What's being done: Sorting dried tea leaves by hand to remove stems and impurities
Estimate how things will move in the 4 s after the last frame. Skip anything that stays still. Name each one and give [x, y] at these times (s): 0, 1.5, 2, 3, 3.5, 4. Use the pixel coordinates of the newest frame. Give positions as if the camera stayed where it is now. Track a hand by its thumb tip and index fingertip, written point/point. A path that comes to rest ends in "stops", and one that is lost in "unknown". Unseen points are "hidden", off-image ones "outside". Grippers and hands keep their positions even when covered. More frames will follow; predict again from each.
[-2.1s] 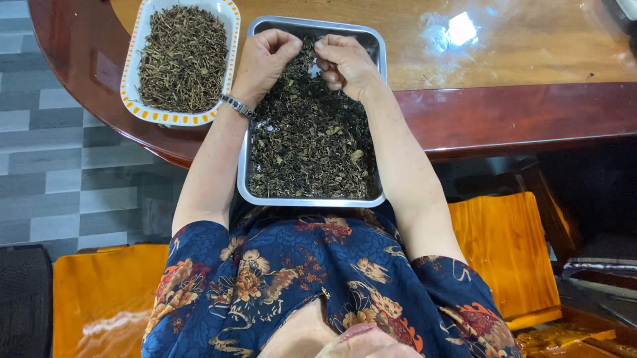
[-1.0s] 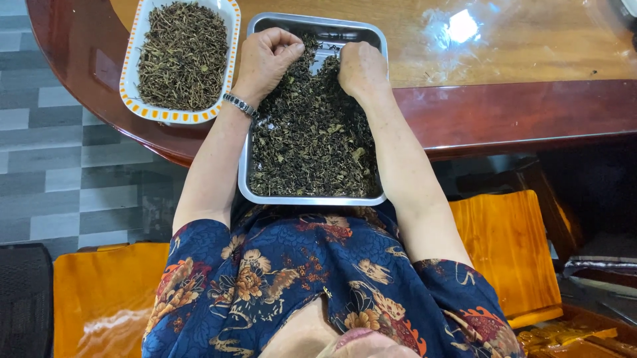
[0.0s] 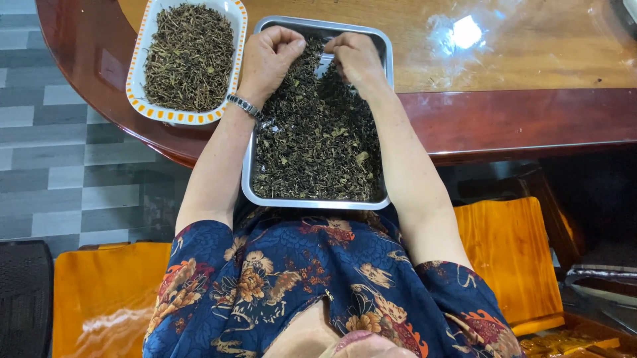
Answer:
left hand: [305, 44]/[303, 44] [298, 34]/[299, 38] [309, 69]/[302, 73] [293, 71]/[288, 80] [291, 69]/[288, 80] [296, 81]/[295, 82]
right hand: [336, 51]/[324, 52] [314, 87]/[310, 89] [332, 40]/[338, 47] [323, 78]/[312, 73] [321, 71]/[320, 69] [331, 78]/[319, 74]

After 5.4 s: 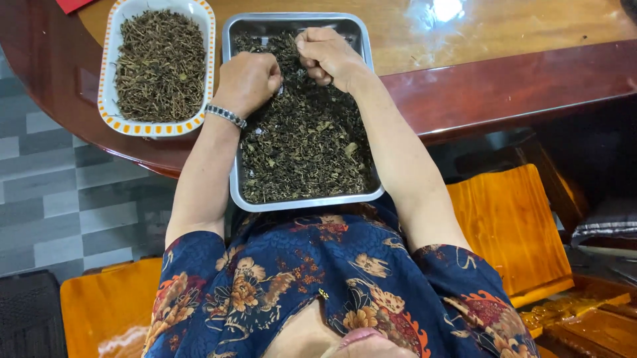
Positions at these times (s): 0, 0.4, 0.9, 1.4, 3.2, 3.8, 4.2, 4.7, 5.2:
dried tea sprig: [298, 41] [294, 50] [290, 53] hidden hidden hidden hidden hidden hidden
left hand: [278, 74]/[276, 84] [297, 58]/[295, 51] [292, 55]/[285, 56] [282, 45]/[279, 50] [287, 46]/[272, 54] [211, 32]/[211, 18] [288, 59]/[265, 57] [295, 56]/[293, 62] [285, 46]/[284, 42]
right hand: [297, 46]/[302, 51] [290, 57]/[297, 60] [288, 60]/[290, 64] [289, 55]/[286, 70] unknown

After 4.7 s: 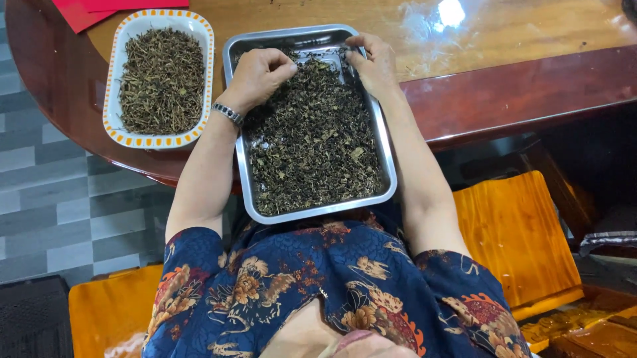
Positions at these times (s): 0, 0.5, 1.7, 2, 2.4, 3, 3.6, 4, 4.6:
left hand: [295, 69]/[294, 75] [286, 59]/[285, 56] [261, 60]/[276, 51] [271, 55]/[284, 50] [262, 46]/[271, 36] [262, 44]/[270, 37] [273, 50]/[275, 46] [273, 49]/[277, 44] [289, 49]/[290, 43]
right hand: [349, 57]/[345, 44] [312, 74]/[312, 76] [292, 91]/[295, 97] [295, 66]/[295, 76] [279, 89]/[276, 75] [314, 72]/[308, 62] [306, 96]/[308, 97] [284, 99]/[285, 104] [291, 61]/[292, 66]

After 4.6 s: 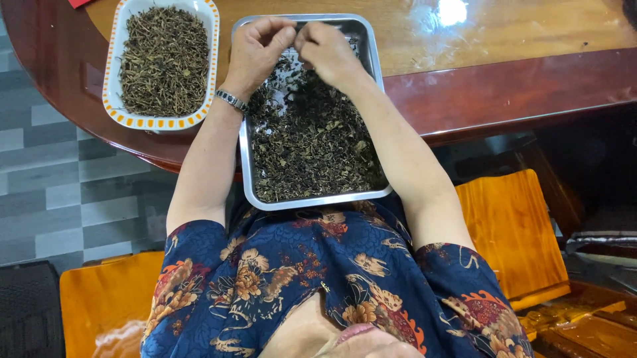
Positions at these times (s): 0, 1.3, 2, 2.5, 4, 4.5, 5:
left hand: [295, 33]/[296, 27] [295, 39]/[287, 42] [280, 41]/[288, 40] [303, 56]/[296, 59] [288, 43]/[285, 51] [289, 43]/[284, 51] [298, 65]/[300, 54]
right hand: [297, 45]/[297, 51] [309, 87]/[304, 76] [321, 45]/[319, 45] [314, 58]/[311, 57] [302, 69]/[302, 68] [307, 58]/[307, 61] [311, 62]/[310, 60]

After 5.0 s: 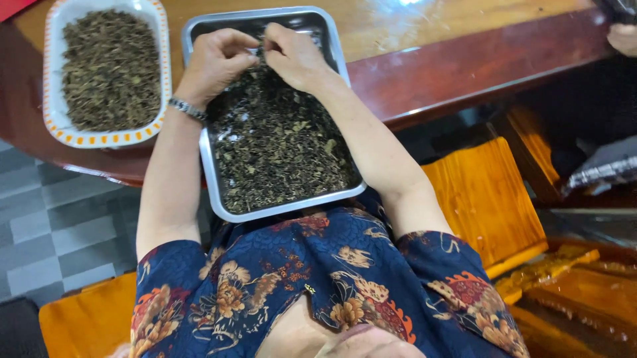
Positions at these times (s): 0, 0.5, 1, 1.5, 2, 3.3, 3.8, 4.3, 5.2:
left hand: [256, 60]/[257, 48] [243, 48]/[252, 35] [251, 50]/[255, 46] [236, 36]/[234, 29] [233, 51]/[234, 29] [231, 44]/[235, 29] [231, 39]/[234, 29] [233, 40]/[235, 28] [240, 44]/[243, 35]
right hand: [270, 55]/[268, 54] [264, 43]/[266, 43] [251, 47]/[251, 49] [251, 86]/[251, 85] [233, 92]/[240, 91] [255, 81]/[249, 73] [254, 48]/[258, 50] [273, 59]/[273, 59] [262, 39]/[262, 46]

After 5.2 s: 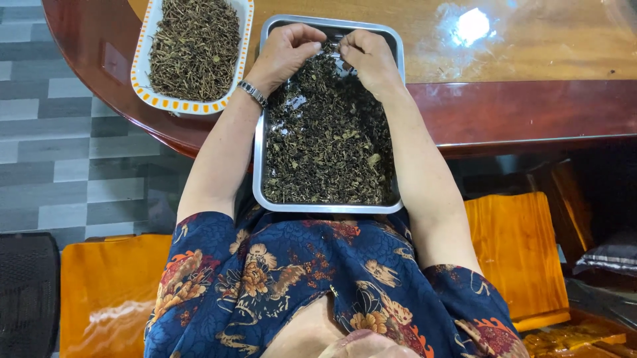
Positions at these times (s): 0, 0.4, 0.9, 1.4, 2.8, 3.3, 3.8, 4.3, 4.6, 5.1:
left hand: [320, 48]/[326, 41] [335, 61]/[338, 47] [325, 44]/[324, 47] [323, 40]/[314, 43] [311, 32]/[313, 30] [297, 7]/[303, 21] [286, 1]/[296, 21] [288, 5]/[298, 22] [289, 4]/[298, 22] [295, 9]/[303, 25]
right hand: [341, 47]/[340, 53] [327, 60]/[330, 59] [351, 67]/[366, 62] [335, 78]/[333, 75] [333, 72]/[331, 67] [315, 69]/[314, 53] [318, 87]/[311, 91] [327, 77]/[327, 75] [327, 89]/[329, 89] [333, 112]/[335, 110]

